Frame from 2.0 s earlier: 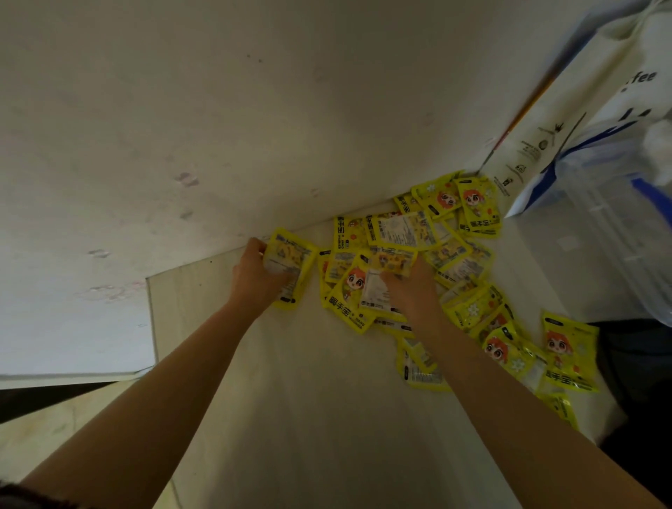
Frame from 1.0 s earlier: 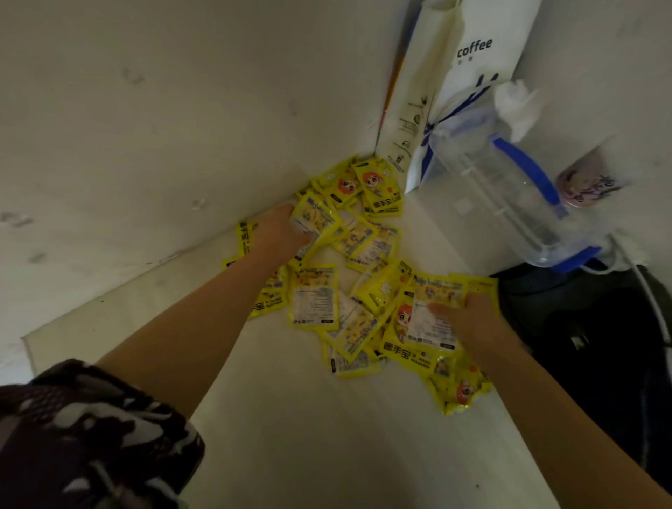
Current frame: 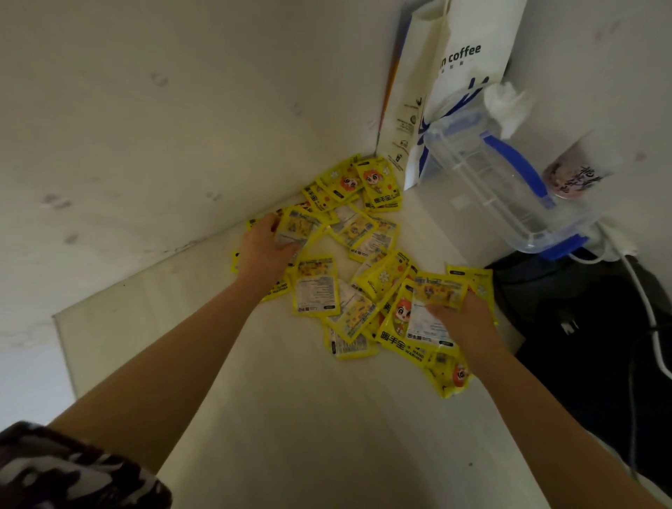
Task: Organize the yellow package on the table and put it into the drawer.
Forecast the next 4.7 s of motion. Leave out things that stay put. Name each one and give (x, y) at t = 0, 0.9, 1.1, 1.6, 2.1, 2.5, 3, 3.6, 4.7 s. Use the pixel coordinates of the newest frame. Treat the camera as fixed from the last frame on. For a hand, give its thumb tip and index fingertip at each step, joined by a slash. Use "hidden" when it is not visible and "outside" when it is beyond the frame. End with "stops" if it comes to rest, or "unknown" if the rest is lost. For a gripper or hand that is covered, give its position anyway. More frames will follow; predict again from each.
bunch of yellow packets: (297, 231) (203, 504) outside outside outside outside outside hidden outside
bunch of yellow packets: (425, 315) outside outside outside outside outside hidden hidden outside
left hand: (297, 242)/(286, 231) outside/(198, 491) outside outside outside outside outside unknown
right hand: (429, 300)/(429, 290) (348, 494)/(348, 475) outside outside outside outside unknown

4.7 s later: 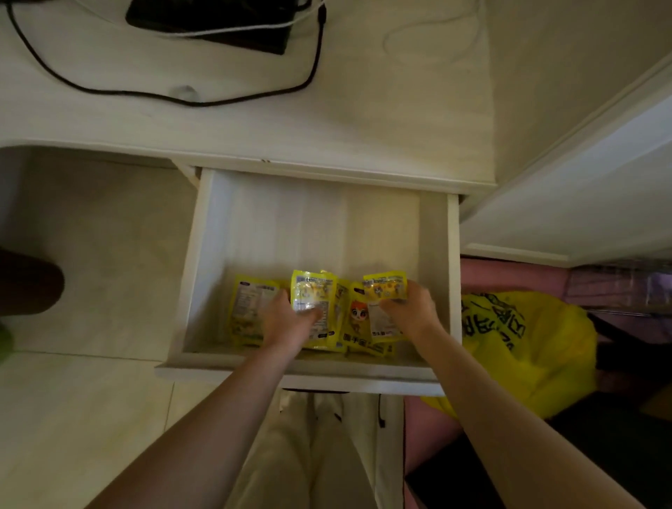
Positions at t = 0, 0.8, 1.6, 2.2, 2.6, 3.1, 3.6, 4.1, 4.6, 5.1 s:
bunch of yellow packets: (376, 313) (349, 313) (349, 313) hidden hidden hidden hidden hidden hidden hidden
left hand: (322, 308)/(304, 300) (262, 328)/(260, 309) outside outside outside outside outside outside outside outside
right hand: (384, 299)/(383, 290) (377, 318)/(377, 301) outside outside outside outside outside outside outside outside

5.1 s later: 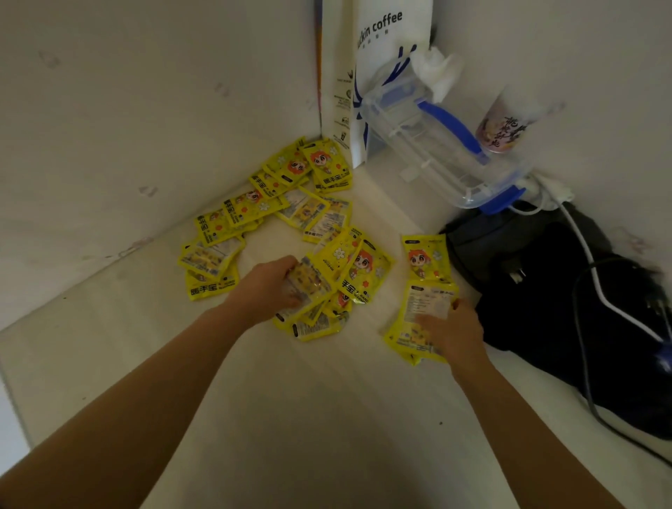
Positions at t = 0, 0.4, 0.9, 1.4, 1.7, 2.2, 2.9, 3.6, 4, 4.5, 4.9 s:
bunch of yellow packets: (302, 289) (310, 294) (293, 311) (233, 278) (200, 256) (197, 256) (200, 290) (297, 394) outside outside outside
bunch of yellow packets: (423, 317) (420, 335) (411, 328) (413, 292) (384, 268) (370, 271) (365, 273) (382, 380) outside outside outside
left hand: (301, 301)/(295, 280) (303, 309)/(305, 268) (288, 317)/(277, 292) (244, 287)/(225, 275) (222, 263)/(205, 252) (211, 259)/(193, 256) (227, 290)/(213, 292) (315, 386)/(302, 368) outside/(297, 494) outside outside
right hand: (416, 314)/(440, 309) (418, 327)/(437, 329) (417, 320)/(425, 311) (415, 281)/(431, 260) (380, 261)/(385, 256) (365, 264)/(378, 259) (362, 262)/(374, 261) (380, 353)/(383, 333) (378, 489)/(386, 464) outside outside

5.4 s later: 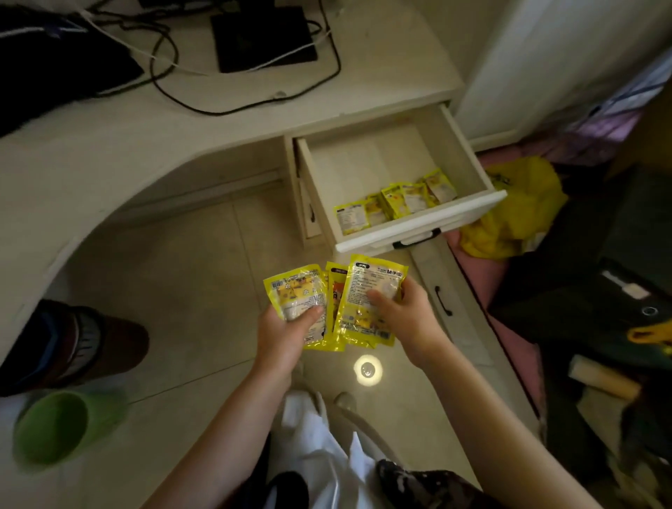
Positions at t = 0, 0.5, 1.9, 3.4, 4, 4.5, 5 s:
bunch of yellow packets: (299, 304) (375, 224) (389, 171) (378, 166) (378, 166) hidden hidden
bunch of yellow packets: (368, 300) (426, 244) (414, 179) (418, 167) (418, 167) hidden hidden
left hand: (322, 306)/(307, 298) (394, 223)/(373, 216) (402, 167)/(384, 172) (292, 256)/(282, 252) (119, 338)/(112, 334) outside outside
right hand: (371, 292)/(375, 279) (439, 221)/(443, 212) (420, 155)/(417, 158) (317, 225)/(304, 219) (149, 272)/(142, 265) outside outside

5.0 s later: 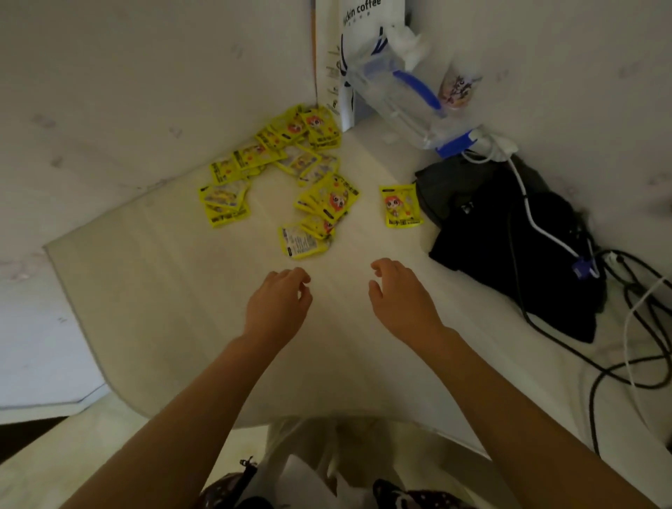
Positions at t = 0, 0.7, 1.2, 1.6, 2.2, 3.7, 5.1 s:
bunch of yellow packets: (333, 197) (338, 193) (334, 207) (315, 219) (225, 196) (232, 213) (213, 220)
bunch of yellow packets: (400, 206) (397, 203) (391, 212) (376, 237) (323, 222) (338, 226) (334, 208)
left hand: (304, 285)/(306, 278) (329, 187)/(329, 179) (332, 206)/(321, 180) (315, 217)/(300, 185) (236, 195)/(224, 189) (246, 210)/(228, 201) (225, 212)/(207, 206)
right hand: (373, 279)/(374, 264) (395, 201)/(407, 200) (393, 222)/(397, 199) (372, 232)/(396, 213) (333, 215)/(323, 198) (333, 216)/(336, 204) (326, 203)/(331, 189)

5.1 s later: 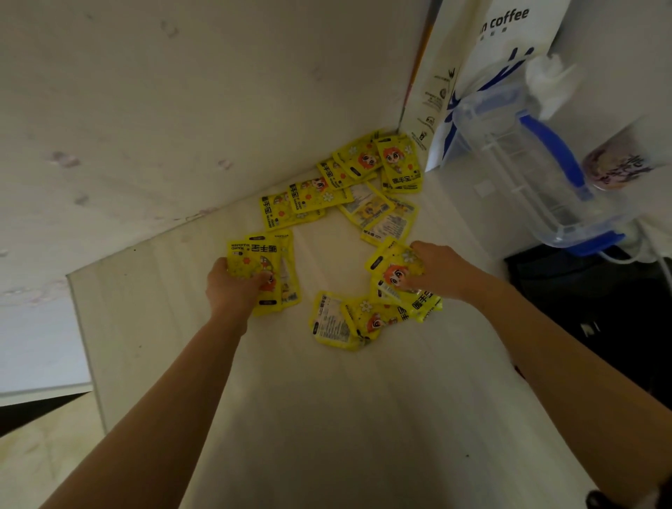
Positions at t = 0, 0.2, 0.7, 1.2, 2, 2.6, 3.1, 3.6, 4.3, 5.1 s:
bunch of yellow packets: (255, 273) (264, 290) (307, 365) (293, 448) outside outside outside outside outside outside
bunch of yellow packets: (401, 278) (409, 284) (391, 370) outside outside outside outside outside outside outside
left hand: (271, 274)/(251, 263) (280, 290)/(260, 278) (326, 366)/(307, 350) (309, 459)/(300, 429) outside outside outside outside outside outside
right hand: (397, 283)/(405, 259) (400, 285)/(413, 266) (385, 362)/(398, 346) outside outside outside outside outside outside outside

